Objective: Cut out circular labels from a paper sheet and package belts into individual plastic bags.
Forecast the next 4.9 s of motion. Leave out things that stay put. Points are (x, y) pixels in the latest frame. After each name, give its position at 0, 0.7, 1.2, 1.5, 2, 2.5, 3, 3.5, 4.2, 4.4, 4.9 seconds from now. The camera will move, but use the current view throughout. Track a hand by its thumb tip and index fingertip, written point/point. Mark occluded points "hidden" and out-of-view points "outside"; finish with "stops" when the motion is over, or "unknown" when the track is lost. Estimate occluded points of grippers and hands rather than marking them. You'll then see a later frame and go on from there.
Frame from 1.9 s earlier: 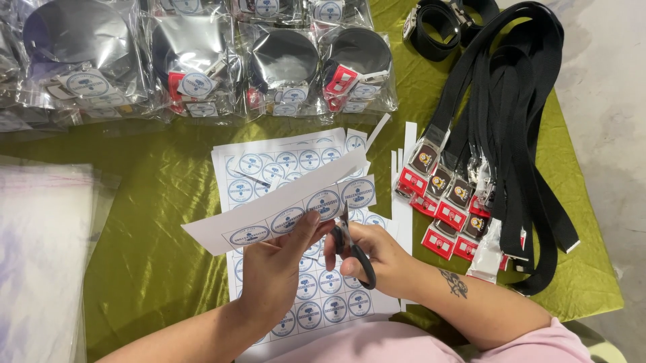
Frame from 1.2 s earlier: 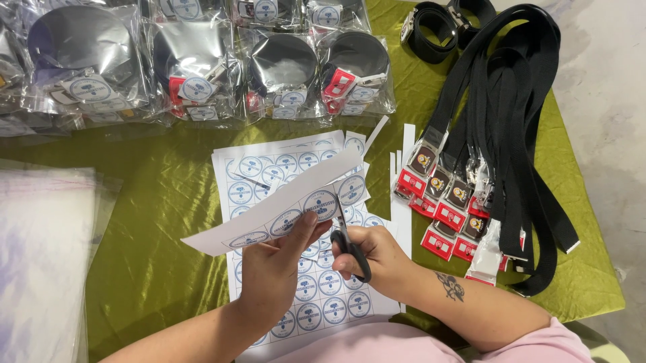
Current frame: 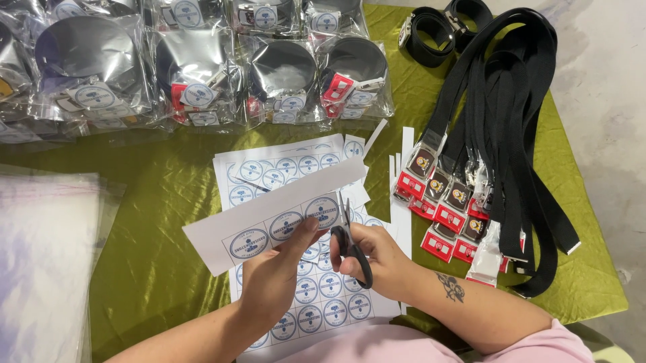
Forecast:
black-handled scissors: (347, 238) (360, 238) (370, 224) (379, 215) (338, 256) (338, 253) (338, 249) stops
wide-margin paper label strip: (278, 216) (291, 226) (292, 222) (284, 200) (287, 206) (293, 212) (292, 211) (301, 214) (305, 214) (290, 194) (259, 163)
left hand: (313, 222)/(317, 218) (328, 233)/(325, 223) (331, 231)/(332, 230) (302, 211)/(300, 197) (305, 217)/(305, 203) (312, 221)/(312, 209) (311, 220)/(308, 204) (319, 227)/(323, 213) (323, 227)/(324, 213) (307, 212)/(301, 201) (271, 181)/(268, 178)
right hand: (343, 266)/(335, 259) (353, 257)/(337, 250) (343, 235)/(349, 252) (355, 222)/(356, 242) (331, 279)/(318, 265) (332, 276)/(321, 263) (321, 271)/(331, 270) (327, 268)/(332, 271) (327, 264)/(337, 266) (325, 271)/(333, 268) (334, 276)/(332, 268)

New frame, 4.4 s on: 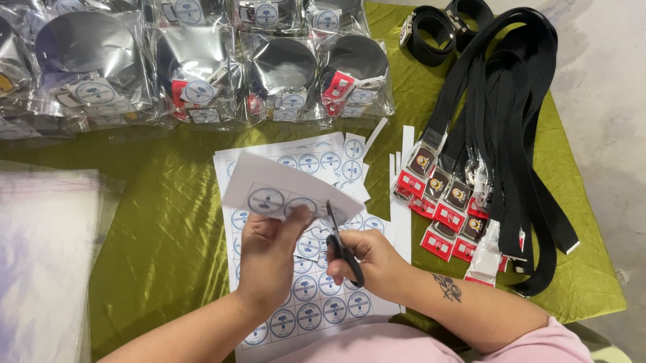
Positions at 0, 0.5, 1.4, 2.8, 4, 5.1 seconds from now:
wide-margin paper label strip: (291, 192) (260, 160) (283, 175) (288, 178) (296, 181) (313, 190)
left hand: (307, 210)/(302, 198) (272, 178)/(268, 176) (288, 199)/(287, 193) (293, 201)/(292, 199) (303, 209)/(299, 214) (316, 219)/(310, 210)
right hand: (325, 269)/(333, 266) (334, 274)/(332, 266) (328, 283)/(330, 272) (324, 276)/(336, 273) (325, 271)/(340, 269) (326, 266)/(341, 267)

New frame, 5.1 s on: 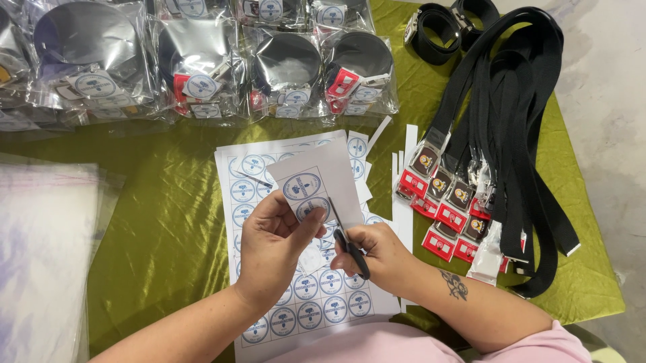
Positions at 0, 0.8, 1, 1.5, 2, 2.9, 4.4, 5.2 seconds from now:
black-handled scissors: (345, 240) (342, 244) (343, 245) (343, 241) (363, 232) (363, 229) (342, 247) (343, 244)
wide-margin paper label strip: (317, 186) (310, 194) (316, 200) (299, 187) (325, 203) (324, 203) (304, 189) (312, 195)
left hand: (320, 214)/(314, 206) (304, 206)/(301, 185) (312, 209)/(311, 194) (294, 194)/(292, 179) (321, 214)/(318, 201) (311, 207)/(310, 199) (306, 202)/(297, 194) (315, 208)/(306, 193)
right hand: (329, 262)/(343, 263) (326, 269)/(344, 269) (330, 269)/(342, 267) (330, 266)/(336, 260) (355, 248)/(340, 246) (356, 244)/(343, 247) (326, 273)/(328, 258) (326, 264)/(333, 260)

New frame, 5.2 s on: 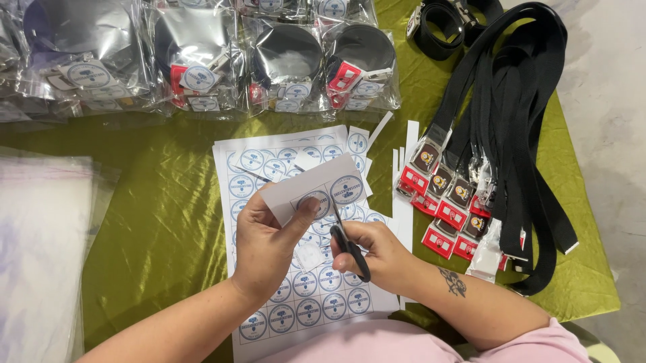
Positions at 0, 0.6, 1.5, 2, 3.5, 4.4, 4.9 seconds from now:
wide-margin paper label strip: (314, 191) (324, 198) (324, 210) (324, 211) (327, 184) (328, 185) (334, 190)
left hand: (317, 204)/(307, 188) (324, 214)/(313, 188) (320, 208)/(311, 218) (324, 209)/(316, 218) (318, 206)/(311, 212) (317, 209)/(313, 214) (327, 212)/(316, 226)
right hand: (328, 261)/(334, 257) (335, 262)/(337, 254) (335, 266)/(342, 257) (331, 260)/(342, 266) (330, 279)/(324, 257) (324, 268)/(333, 262) (330, 264)/(339, 261)

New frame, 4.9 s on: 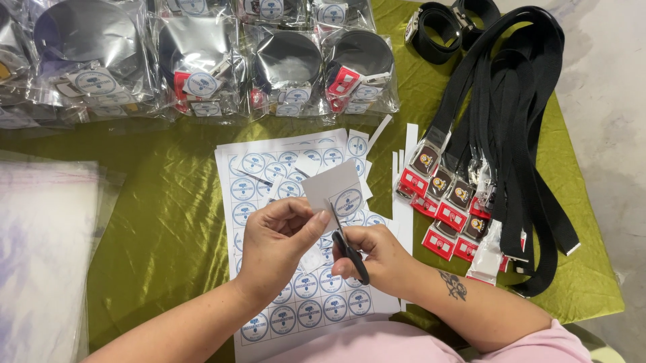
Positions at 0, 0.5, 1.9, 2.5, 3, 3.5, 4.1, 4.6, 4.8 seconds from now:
black-handled scissors: (344, 243) (346, 240) (367, 223) (348, 249) (350, 242) (350, 239) (346, 242) stops
wide-margin paper label strip: (333, 194) (340, 202) (307, 160) (339, 191) (342, 193) (342, 193) (335, 205) (332, 206) (337, 212)
left hand: (326, 216)/(315, 229) (331, 221)/(323, 226) (286, 187)/(291, 157) (325, 217)/(328, 190) (325, 219)/(331, 190) (328, 220)/(331, 188) (321, 209)/(313, 194) (317, 209)/(314, 207) (324, 214)/(320, 216)
right hand: (329, 267)/(339, 264) (332, 263)/(340, 263) (344, 245)/(347, 238) (348, 276)/(337, 264) (341, 267)/(337, 258) (339, 263)/(340, 257) (330, 268)/(342, 264) stops

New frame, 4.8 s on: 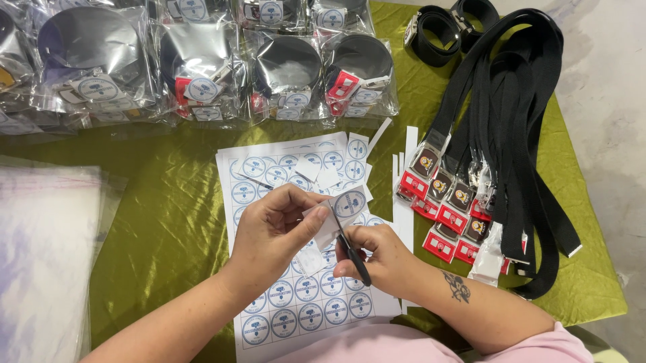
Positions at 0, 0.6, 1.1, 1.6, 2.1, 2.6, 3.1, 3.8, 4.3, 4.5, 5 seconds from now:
black-handled scissors: (347, 244) (346, 241) (344, 240) (384, 217) (385, 215) (393, 207) (428, 180) (386, 194) (356, 199) (351, 219) (365, 254)
narrow paper label strip: (290, 162) (290, 162) (290, 162) (290, 162) (290, 162) (290, 162) (290, 162) (294, 193) (277, 213) (248, 218) (271, 217)
left hand: (324, 213)/(320, 216) (325, 212)/(317, 219) (326, 213)/(320, 218) (282, 240)/(282, 221) (284, 234)/(279, 219) (286, 237)/(278, 218) (280, 206)/(286, 180) (248, 176)/(251, 167) (232, 212)/(237, 201) (316, 271)/(313, 213) (303, 226)/(308, 228)
right hand: (333, 270)/(342, 263) (331, 263)/(341, 264) (329, 260)/(337, 266) (372, 227)/(365, 238) (373, 224)/(366, 234) (382, 215)/(371, 224) (417, 186)/(394, 200) (352, 205)/(358, 188) (337, 219)/(336, 194) (329, 239)/(332, 222) (352, 280)/(338, 264)

